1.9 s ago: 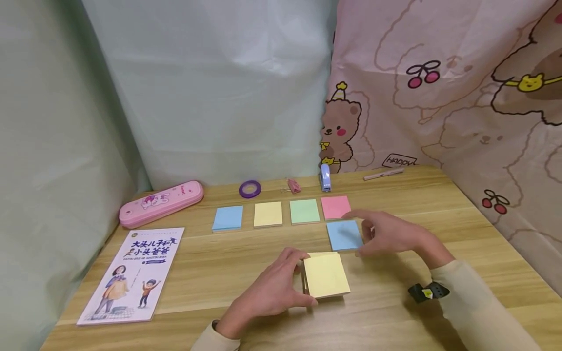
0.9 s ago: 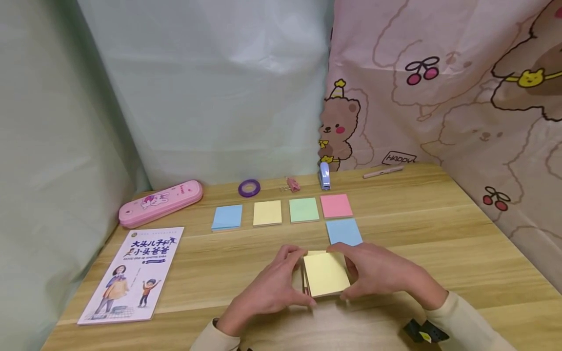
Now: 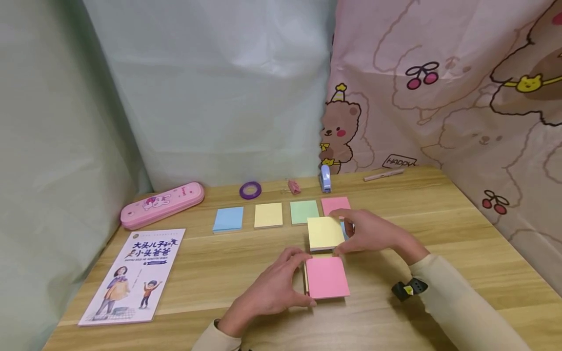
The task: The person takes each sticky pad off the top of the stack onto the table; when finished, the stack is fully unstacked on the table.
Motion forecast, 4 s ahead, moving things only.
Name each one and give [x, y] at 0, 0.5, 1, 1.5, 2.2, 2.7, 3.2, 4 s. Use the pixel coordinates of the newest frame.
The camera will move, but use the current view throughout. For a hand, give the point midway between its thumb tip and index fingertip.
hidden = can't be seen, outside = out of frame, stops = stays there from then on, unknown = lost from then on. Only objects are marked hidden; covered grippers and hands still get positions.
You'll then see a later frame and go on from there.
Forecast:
yellow sticky pad: [325, 232] [313, 234] stops
right hand: [322, 236] [310, 235] [308, 237] [308, 237] [325, 268] [322, 280] stops

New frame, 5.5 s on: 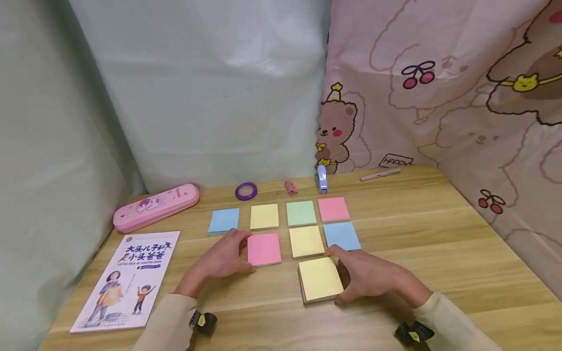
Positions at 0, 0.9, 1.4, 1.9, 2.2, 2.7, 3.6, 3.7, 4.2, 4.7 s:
yellow sticky pad: [321, 278] [321, 278] [321, 278] [321, 278] [320, 277] [317, 277] [302, 276] [301, 276] [274, 257] [228, 251]
left hand: [244, 255] [262, 259] [300, 285] [301, 287] [300, 284] [297, 285] [283, 282] [281, 281] [255, 264] [209, 257]

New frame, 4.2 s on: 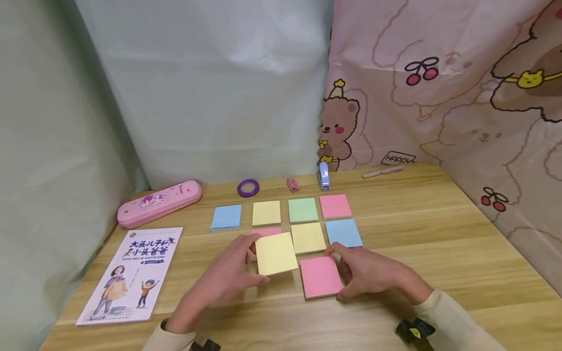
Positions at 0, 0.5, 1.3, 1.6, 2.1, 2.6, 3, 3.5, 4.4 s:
yellow sticky pad: [276, 253] [231, 247] [222, 248] stops
pink sticky pad: [321, 277] [321, 277] [321, 277] [321, 277] [321, 277] [321, 277] [321, 277] [319, 275] [253, 284]
left hand: [257, 260] [212, 253] [204, 253] [204, 253] [203, 252] [236, 261] [302, 285] [300, 283] [238, 289]

